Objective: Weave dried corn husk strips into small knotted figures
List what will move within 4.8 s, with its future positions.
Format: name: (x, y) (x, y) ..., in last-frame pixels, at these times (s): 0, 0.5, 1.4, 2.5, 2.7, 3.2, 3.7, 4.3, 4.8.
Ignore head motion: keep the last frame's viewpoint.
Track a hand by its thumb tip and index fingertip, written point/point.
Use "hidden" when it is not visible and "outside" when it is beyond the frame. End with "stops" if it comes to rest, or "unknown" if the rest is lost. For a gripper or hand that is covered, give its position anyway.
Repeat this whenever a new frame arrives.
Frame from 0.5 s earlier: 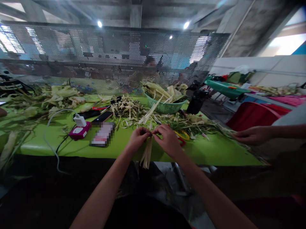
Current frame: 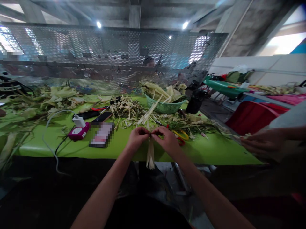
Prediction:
right hand: (154, 135)/(152, 134) (152, 136)/(151, 132) (151, 135)/(149, 132) (154, 136)/(153, 135) (157, 136)/(157, 136) (152, 133)/(152, 134) (151, 134)/(153, 136) (150, 131)/(152, 133) (152, 131)/(149, 127)

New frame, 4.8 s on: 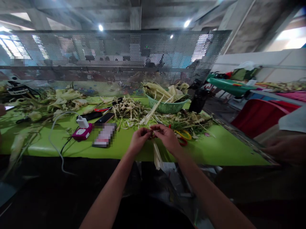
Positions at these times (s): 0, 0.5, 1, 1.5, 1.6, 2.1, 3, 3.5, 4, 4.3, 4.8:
tied bundle of corn husk strips: (155, 146) (152, 145) (153, 146) (152, 146) (152, 146) (152, 146) (153, 146) (152, 145) (152, 143) (151, 142) (145, 142)
left hand: (152, 133)/(150, 133) (152, 133)/(150, 133) (152, 133)/(151, 133) (151, 136)/(149, 133) (150, 136)/(151, 133) (149, 136)/(152, 134) (151, 135)/(151, 135) (152, 136)/(151, 133) (149, 132)/(147, 132) (145, 129)/(144, 131) (145, 129)/(142, 130)
right hand: (154, 131)/(151, 127) (153, 134)/(152, 133) (153, 135)/(153, 135) (154, 135)/(153, 135) (154, 135)/(153, 135) (154, 135)/(154, 136) (154, 134)/(154, 134) (154, 134)/(153, 135) (154, 133)/(155, 134) (153, 133)/(153, 133) (153, 134)/(152, 134)

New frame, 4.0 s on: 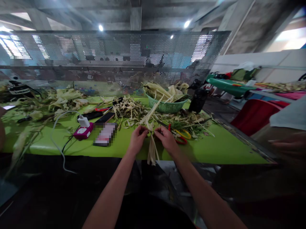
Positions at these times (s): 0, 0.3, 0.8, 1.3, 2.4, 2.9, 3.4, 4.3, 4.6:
tied bundle of corn husk strips: (152, 142) (151, 141) (146, 141) (155, 145) (145, 141) (142, 138) (141, 135) stops
left hand: (149, 131)/(147, 131) (146, 128)/(144, 130) (145, 128)/(143, 129) (151, 132)/(150, 133) (150, 132)/(147, 134) (145, 129)/(142, 130) (143, 127)/(141, 129) stops
right hand: (155, 132)/(155, 133) (153, 132)/(153, 132) (153, 133)/(152, 133) (154, 132)/(154, 134) (167, 127)/(165, 126) (179, 136)/(178, 132) (187, 137)/(180, 125) (184, 137)/(177, 130) (174, 141)/(168, 132)

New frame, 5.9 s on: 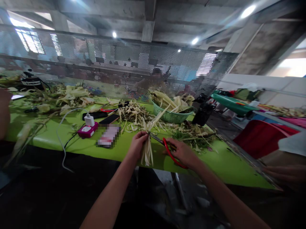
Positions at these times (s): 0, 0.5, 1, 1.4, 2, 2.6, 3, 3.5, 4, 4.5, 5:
tied bundle of corn husk strips: (147, 141) (147, 141) (145, 140) (147, 140) (151, 136) (160, 121) (155, 116) (160, 122) (165, 121) (163, 115) (163, 117)
scissors with red and yellow handles: (167, 147) (168, 146) (185, 162) (183, 137) (189, 137) stops
left hand: (149, 135)/(147, 135) (149, 135)/(147, 135) (145, 133)/(142, 132) (146, 133)/(143, 133) (147, 133)/(143, 132) (156, 131)/(156, 135) (153, 124)/(154, 131) (152, 127)/(154, 137) (156, 127)/(157, 134) (158, 123)/(158, 128) (157, 125)/(158, 129)
right hand: (164, 152)/(162, 143) (163, 151)/(162, 144) (187, 166)/(179, 156) (184, 139)/(180, 134) (159, 142)/(158, 141) (172, 120)/(172, 116) (167, 121)/(166, 122) unknown

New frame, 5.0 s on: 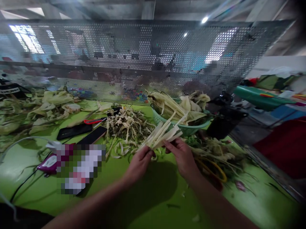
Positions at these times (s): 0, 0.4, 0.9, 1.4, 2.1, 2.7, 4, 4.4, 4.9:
tied bundle of corn husk strips: (162, 138) (154, 138) (157, 141) (158, 144) (153, 142) (154, 148) (156, 146) (157, 146) (159, 147)
left hand: (153, 152)/(154, 157) (148, 146)/(150, 152) (151, 149)/(150, 155) (152, 153)/(154, 157) (151, 149)/(151, 153) (151, 151)/(151, 154) (153, 151)/(152, 156) stops
right hand: (165, 141)/(164, 141) (165, 150)/(162, 149) (168, 147)/(165, 147) (174, 141)/(172, 142) (158, 165)/(154, 165) (169, 148)/(165, 142) (155, 159)/(153, 161) (170, 145)/(167, 142) (165, 147)/(163, 146)

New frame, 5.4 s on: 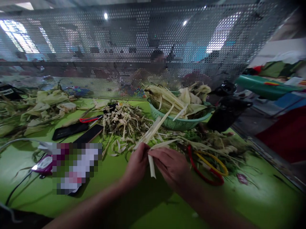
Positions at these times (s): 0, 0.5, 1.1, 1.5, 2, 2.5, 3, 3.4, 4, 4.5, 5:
tied bundle of corn husk strips: (153, 151) (148, 146) (152, 148) (157, 154) (157, 158) (157, 159) (156, 155) (148, 146) (155, 155) (153, 153) (143, 143)
left hand: (151, 153)/(151, 154) (146, 145)/(148, 148) (155, 152)/(157, 155) (156, 154)/(156, 160) (156, 156)/(154, 161) (156, 156)/(154, 160) (154, 151)/(154, 155) (148, 144)/(147, 149) (155, 155)/(152, 159) (161, 161)/(161, 163) (146, 142)/(147, 146)
right hand: (155, 158)/(147, 154) (159, 153)/(154, 149) (158, 148)/(155, 143) (161, 142)/(165, 140) (169, 136)/(171, 136) (172, 134)/(173, 140) (170, 136)/(165, 137) (159, 150)/(159, 154) (160, 145)/(160, 145) (154, 151)/(157, 154) (155, 150)/(155, 150)

